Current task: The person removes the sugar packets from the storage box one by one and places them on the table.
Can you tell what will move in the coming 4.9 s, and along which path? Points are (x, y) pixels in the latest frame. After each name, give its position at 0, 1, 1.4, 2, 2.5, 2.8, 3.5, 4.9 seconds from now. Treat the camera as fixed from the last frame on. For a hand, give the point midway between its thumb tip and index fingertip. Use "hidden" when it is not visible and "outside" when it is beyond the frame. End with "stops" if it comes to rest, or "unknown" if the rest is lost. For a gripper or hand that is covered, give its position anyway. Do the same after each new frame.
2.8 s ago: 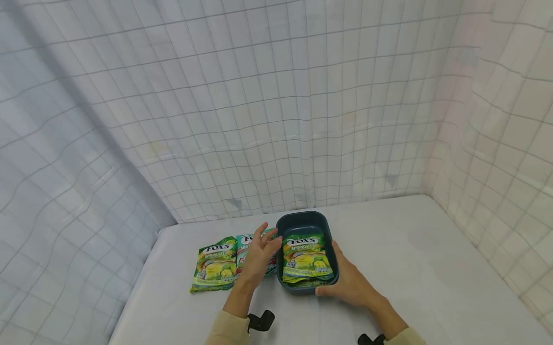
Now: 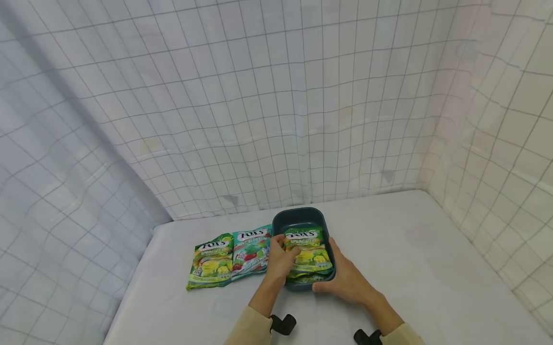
green and yellow Fox's candy packet: (307, 252) (306, 250) (307, 250) (306, 248) (306, 244) (304, 243) (295, 246) (262, 247)
left hand: (283, 241) (290, 243) (293, 244) (292, 243) (290, 240) (287, 239) (277, 241) (245, 243)

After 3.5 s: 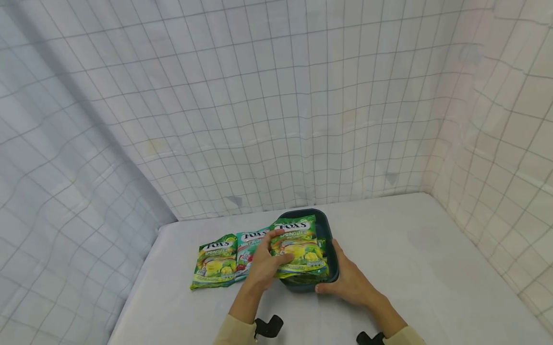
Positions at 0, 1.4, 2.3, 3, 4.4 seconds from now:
green and yellow Fox's candy packet: (298, 247) (265, 248) (252, 262) (250, 279) (257, 299)
left hand: (280, 241) (249, 243) (236, 260) (234, 273) (241, 294)

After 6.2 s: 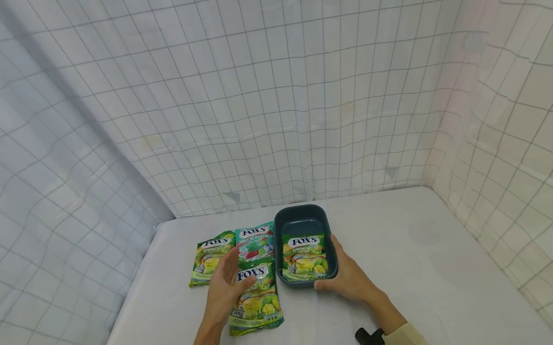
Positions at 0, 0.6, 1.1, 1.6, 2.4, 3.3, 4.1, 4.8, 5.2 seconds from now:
left hand: (238, 258) (248, 249) (258, 242) (269, 237) (285, 243) (290, 244) (295, 246) (297, 245) (290, 243)

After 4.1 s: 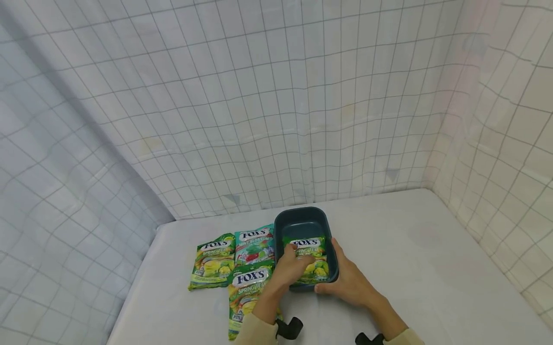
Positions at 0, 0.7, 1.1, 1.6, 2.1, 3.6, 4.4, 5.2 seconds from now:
green and yellow Fox's candy packet: (307, 260) (307, 259) (308, 259) (309, 259) (308, 259) (309, 258) (305, 251) (305, 249)

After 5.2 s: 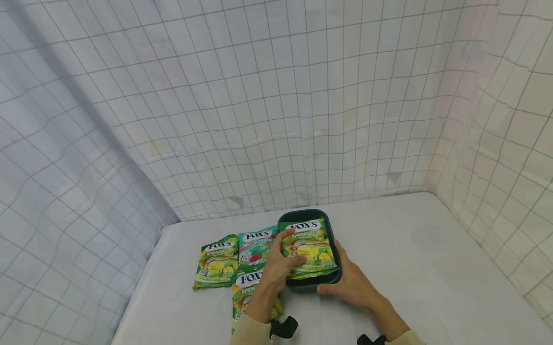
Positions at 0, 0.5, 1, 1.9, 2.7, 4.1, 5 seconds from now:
green and yellow Fox's candy packet: (308, 249) (302, 251) (292, 255) (262, 262) (231, 274) (206, 304) (207, 310)
left hand: (292, 242) (285, 244) (275, 248) (246, 259) (216, 269) (191, 297) (192, 302)

